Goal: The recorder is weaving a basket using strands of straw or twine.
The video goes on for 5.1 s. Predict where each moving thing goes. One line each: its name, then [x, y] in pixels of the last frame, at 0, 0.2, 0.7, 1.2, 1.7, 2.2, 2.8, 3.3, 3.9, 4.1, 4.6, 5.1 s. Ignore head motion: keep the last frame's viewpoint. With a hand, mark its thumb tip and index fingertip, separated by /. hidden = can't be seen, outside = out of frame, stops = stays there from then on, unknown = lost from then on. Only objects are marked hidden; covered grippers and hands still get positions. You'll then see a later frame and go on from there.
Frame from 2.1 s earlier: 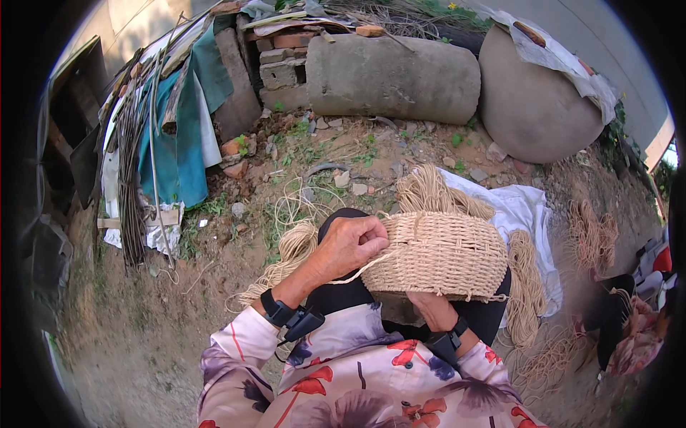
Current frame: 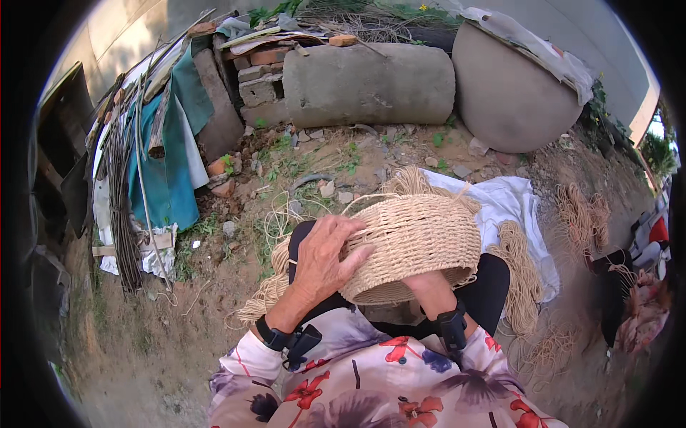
woven straw basket: [409, 246] [411, 262] [418, 258] [423, 258] [425, 260] [425, 263] [418, 263] [422, 261] [418, 262] stops
strand of straw twine: [367, 198] [372, 219] [381, 213] [394, 213] [395, 213] [395, 214] [399, 227] [385, 214] [383, 212] [384, 214] [378, 243] [379, 247]
left hand: [364, 254]/[357, 230] [386, 262]/[385, 249] [392, 257]/[387, 254] [405, 249]/[408, 244] [401, 257]/[414, 251] [410, 253]/[417, 243] [396, 242]/[398, 239] [393, 251]/[395, 244] [386, 248]/[382, 247] [383, 254]/[378, 249] [365, 245]/[369, 234] [373, 250]/[375, 243]
right hand: [427, 229]/[399, 218] [433, 236]/[409, 224] [439, 247]/[414, 236] [434, 250]/[408, 238] [430, 250]/[407, 238] [430, 254]/[411, 239] [423, 254]/[403, 243] [413, 250]/[396, 241] [423, 246]/[401, 237] [429, 244]/[404, 234] [418, 246]/[391, 239] [414, 250]/[384, 243]

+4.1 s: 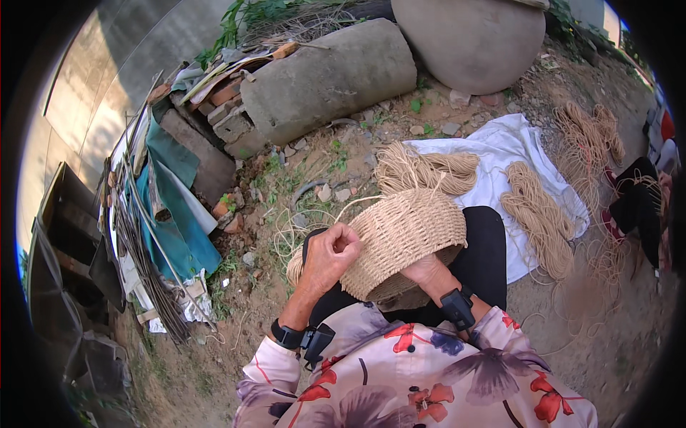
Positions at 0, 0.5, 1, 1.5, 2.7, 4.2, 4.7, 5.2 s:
strand of straw twine: [348, 208] [355, 237] [356, 240] [356, 232] [346, 254] [352, 250] [340, 259] [348, 252]
left hand: [359, 246]/[354, 243] [343, 243]/[344, 230] [350, 245]/[352, 237] [352, 246]/[351, 244] [341, 255]/[341, 254] [350, 255]/[347, 252] [331, 267]/[329, 268] [347, 260]/[344, 259]
right hand: [412, 220]/[385, 218] [400, 226]/[374, 227] [393, 233]/[365, 233] [392, 231]/[365, 233] [397, 241]/[386, 233] [402, 232]/[384, 229] [408, 232]/[387, 232] [395, 230]/[377, 229]

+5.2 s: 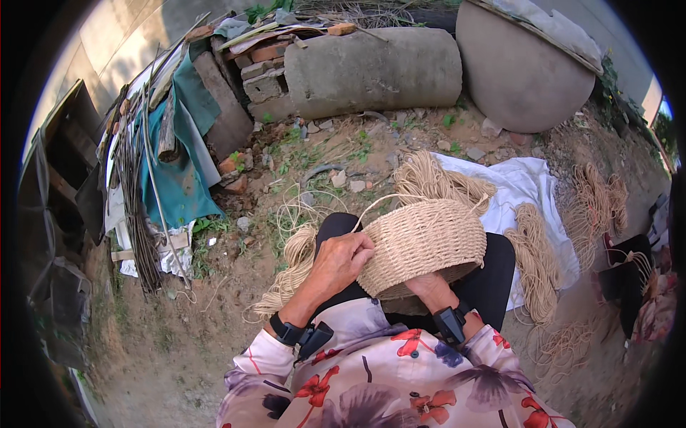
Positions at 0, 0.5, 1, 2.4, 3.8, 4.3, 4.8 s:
strand of straw twine: [373, 245] [337, 259] [329, 240] [344, 226] [366, 219] [361, 220] [387, 209]
left hand: [370, 252]/[367, 250] [322, 250]/[320, 242] [325, 251]/[321, 235] [364, 253]/[350, 256] [352, 265]/[349, 262] [358, 265]/[356, 259] [368, 253]/[363, 252]

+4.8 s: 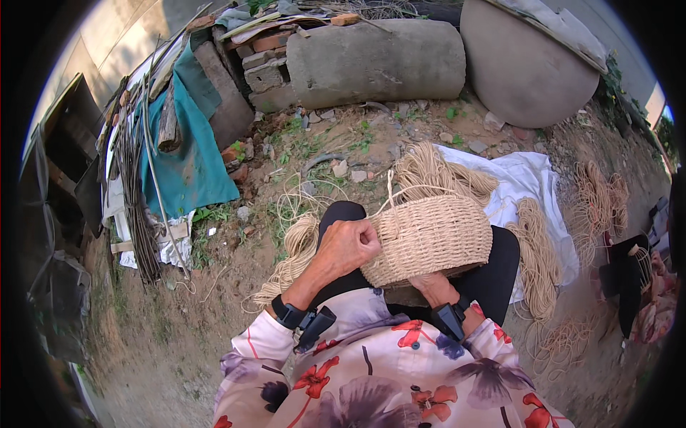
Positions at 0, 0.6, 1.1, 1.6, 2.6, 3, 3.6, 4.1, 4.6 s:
woven straw basket: [427, 240] [424, 240] [424, 240] [423, 240] [424, 240] [425, 238] [434, 235] [436, 229] [436, 229]
strand of straw twine: [390, 198] [368, 243] [366, 247] [368, 247] [370, 246] [377, 237] [399, 218] [388, 231] [390, 231]
left hand: [371, 242]/[366, 241] [361, 243]/[359, 240] [356, 246]/[356, 246] [363, 244]/[360, 246] [363, 244]/[360, 246] [374, 236]/[369, 233] [397, 224]/[390, 219] [381, 239]/[382, 235] [385, 239]/[386, 233]
right hand: [416, 253]/[404, 242] [404, 251]/[395, 240] [408, 246]/[391, 241] [406, 249]/[392, 242] [402, 255]/[394, 244] [411, 254]/[400, 240] [434, 243]/[425, 225] [425, 241]/[420, 220] [417, 242]/[410, 225]

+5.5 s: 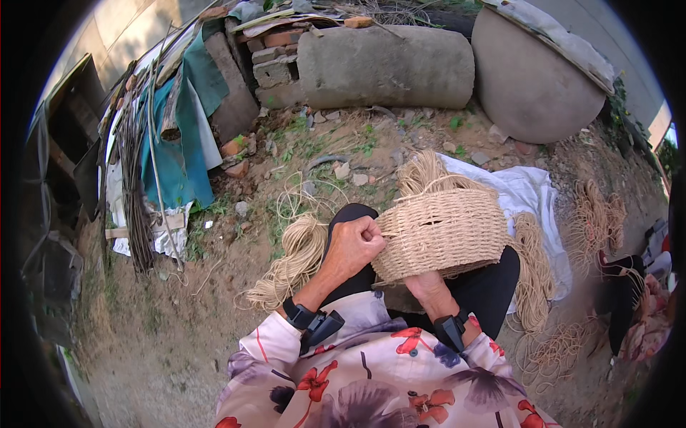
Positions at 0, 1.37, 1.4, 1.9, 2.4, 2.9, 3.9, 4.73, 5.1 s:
woven straw basket: [438, 235] [438, 236] [438, 235] [438, 234] [437, 233] [439, 233] [427, 249] [432, 247] [438, 240]
strand of straw twine: [386, 236] [355, 252] [355, 252] [367, 249] [366, 255] [371, 253] [387, 210] hidden hidden
left hand: [376, 237]/[374, 237] outside/[368, 425] [354, 360]/[369, 354] [349, 261]/[351, 261] [352, 271]/[341, 265] [354, 268]/[354, 271] [378, 207]/[375, 205] [378, 225]/[405, 221] [367, 234]/[401, 225]
right hand: [425, 239]/[407, 229] [412, 257]/[409, 244] [412, 257]/[409, 243] [411, 256]/[411, 242] [410, 256]/[410, 242] [422, 259]/[407, 241] [438, 254]/[420, 239] [443, 237]/[417, 228] [440, 239]/[414, 228]

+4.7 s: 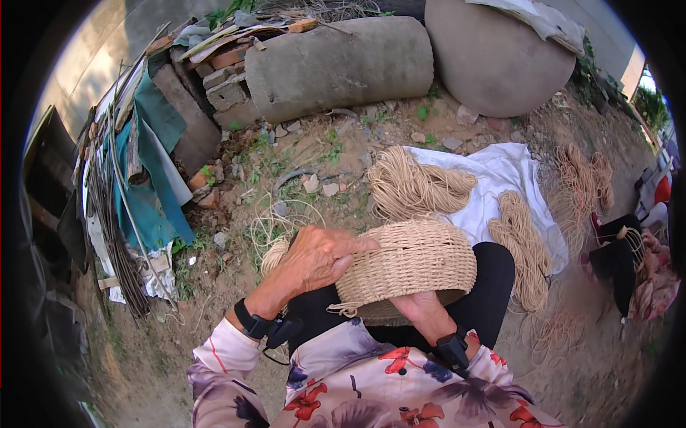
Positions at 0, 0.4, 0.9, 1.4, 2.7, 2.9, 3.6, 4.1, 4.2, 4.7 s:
left hand: [343, 256]/[370, 248] [332, 270]/[365, 255] [332, 273]/[362, 253] [338, 267]/[369, 248] [356, 255]/[354, 249] [358, 250]/[358, 244] [352, 259]/[351, 254] [354, 255]/[353, 249] [354, 254]/[353, 249] [330, 248]/[331, 249]
right hand: [417, 252]/[389, 244] [414, 257]/[385, 246] [408, 249]/[376, 240] [400, 247]/[373, 238] [390, 259]/[387, 244] [402, 250]/[388, 239] [405, 256]/[387, 248] [407, 248]/[397, 244] [403, 248]/[396, 243] [404, 240]/[382, 235]

